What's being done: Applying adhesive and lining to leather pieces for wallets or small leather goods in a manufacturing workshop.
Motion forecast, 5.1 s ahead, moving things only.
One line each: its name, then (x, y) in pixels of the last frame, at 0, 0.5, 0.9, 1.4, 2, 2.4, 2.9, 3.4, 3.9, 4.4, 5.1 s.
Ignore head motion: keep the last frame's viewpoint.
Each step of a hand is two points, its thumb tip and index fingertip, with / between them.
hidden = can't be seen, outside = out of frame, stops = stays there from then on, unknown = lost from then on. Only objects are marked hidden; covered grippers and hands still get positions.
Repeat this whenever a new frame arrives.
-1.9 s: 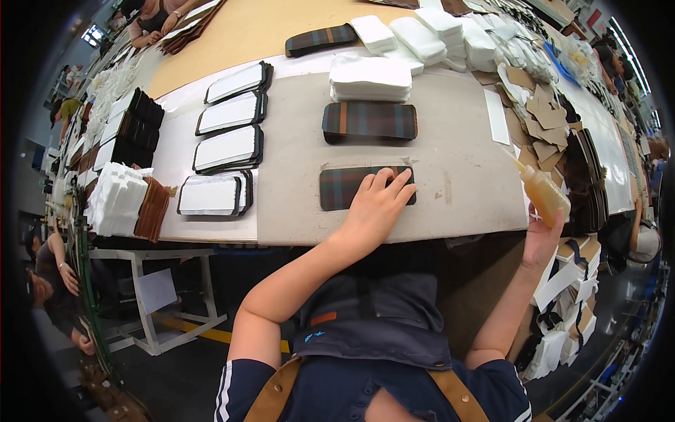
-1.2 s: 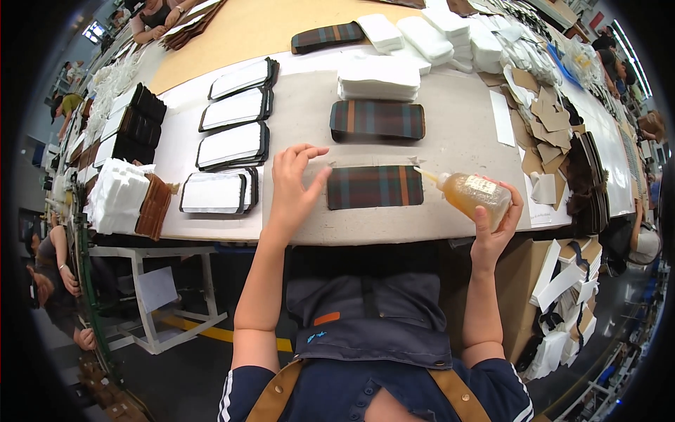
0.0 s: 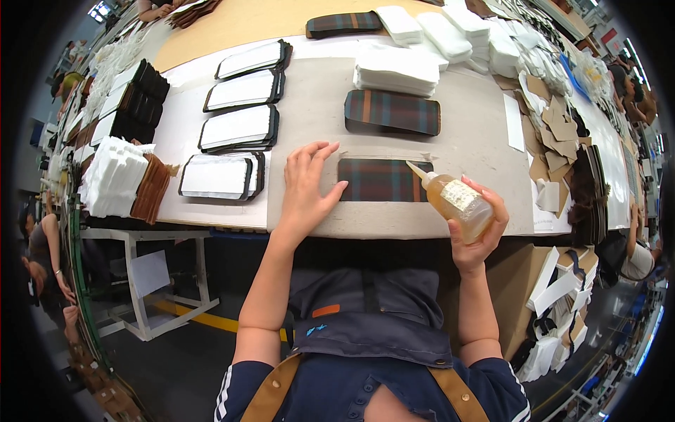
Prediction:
glue squeeze bottle: (459, 205) (413, 199) (422, 161) (411, 140) (440, 163) (498, 153) (493, 157) (506, 197) (486, 236) (444, 242) (507, 171)
left hand: (340, 185)/(336, 145) (343, 185)/(336, 144) (339, 181)/(331, 140) (338, 182)/(332, 141) (338, 181)/(335, 142) (332, 182)/(353, 164) (331, 185)/(356, 178) (329, 184)/(354, 178) (329, 182)/(355, 176) (333, 182)/(344, 151) (331, 182)/(358, 166)
right hand: (445, 218)/(485, 191) (395, 218)/(435, 183) (430, 181)/(456, 133) (423, 141)/(431, 100) (459, 168)/(449, 119) (522, 157)/(518, 127) (508, 161)/(511, 129) (529, 205)/(515, 171) (496, 255)/(518, 224) (435, 274)/(480, 226) (541, 176)/(531, 148)

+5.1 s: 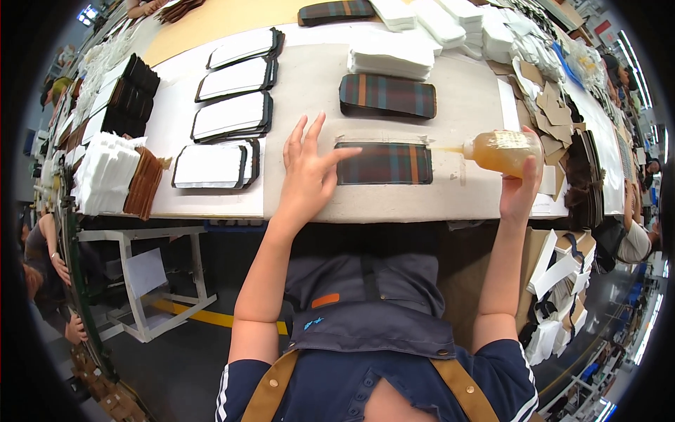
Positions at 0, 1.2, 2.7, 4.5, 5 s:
glue squeeze bottle: (505, 152) (538, 181) stops
thin white lining sheet: hidden hidden (433, 20) (395, 163) (384, 163)
left hand: (327, 167)/(354, 150) (319, 157)/(337, 140) (372, 80)/(371, 52) (351, 159)/(352, 171) (344, 166)/(329, 168)
right hand: (539, 156)/(527, 130) (560, 187)/(557, 180) (432, 31)/(431, 34) (427, 161)/(430, 166) (412, 163)/(429, 166)

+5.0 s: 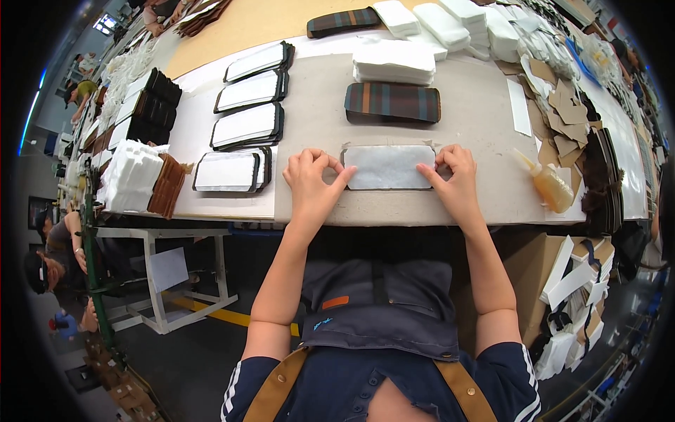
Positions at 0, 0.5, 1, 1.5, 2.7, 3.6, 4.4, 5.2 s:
white card strip: (519, 108) (519, 108) (519, 108) (519, 108) (494, 91) (401, 152) hidden (390, 167)
left hand: (353, 172)/(338, 173) (353, 171)/(337, 171) (348, 169)/(337, 155) (340, 167)/(344, 156) (340, 170)/(323, 145) (340, 167)/(335, 154) (340, 178)/(339, 163) (349, 175)/(346, 162)
right hand: (419, 168)/(436, 171) (418, 167)/(435, 168) (422, 165)/(433, 160) (428, 167)/(439, 146) (518, 111)/(517, 111) (422, 167)/(425, 134) unknown

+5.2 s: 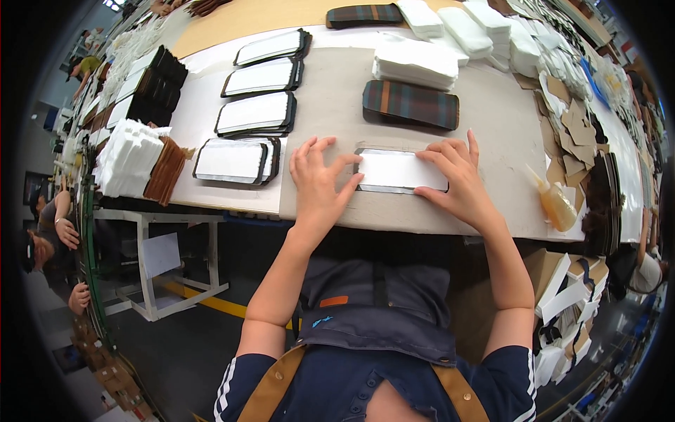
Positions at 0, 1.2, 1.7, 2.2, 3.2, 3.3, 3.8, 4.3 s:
dark plaid leather piece: (401, 172) (401, 172) (401, 172) (401, 172) (393, 181) (384, 190) (384, 194) (388, 194)
thin white lining sheet: (401, 175) (401, 175) (401, 175) (401, 175) (393, 183) (384, 192) (384, 197) (389, 198)
white card strip: (401, 170) (398, 171) (398, 171) (398, 171) (391, 181) (383, 190) (384, 194) (389, 196)
left hand: (359, 175)/(357, 161) (352, 170)/(352, 149) (382, 209)/(367, 161) (359, 176)/(342, 145) (345, 179)/(336, 155) (340, 185)/(332, 163) (337, 182)/(326, 178) (341, 186)/(325, 171)
right hand: (421, 188)/(423, 157) (438, 184)/(445, 156) (418, 210)/(431, 166) (418, 163)/(423, 158) (387, 231)/(391, 181) (379, 244)/(382, 191) (440, 193)/(443, 186) (438, 187)/(447, 184)

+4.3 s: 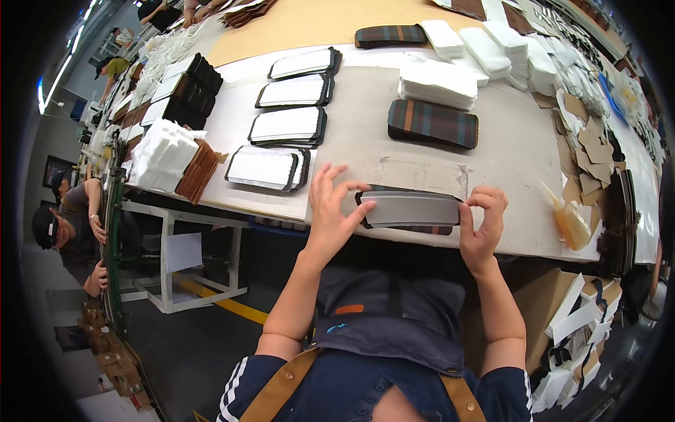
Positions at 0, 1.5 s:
dark plaid leather piece: (409, 208) (261, 168)
thin white lining sheet: (409, 211) (261, 169)
white card strip: (410, 210) (261, 167)
dark plaid leather piece: (413, 228) (419, 189)
left hand: (365, 198)/(351, 183) (392, 208)/(396, 171)
right hand: (456, 203)/(464, 200) (563, 215)/(583, 200)

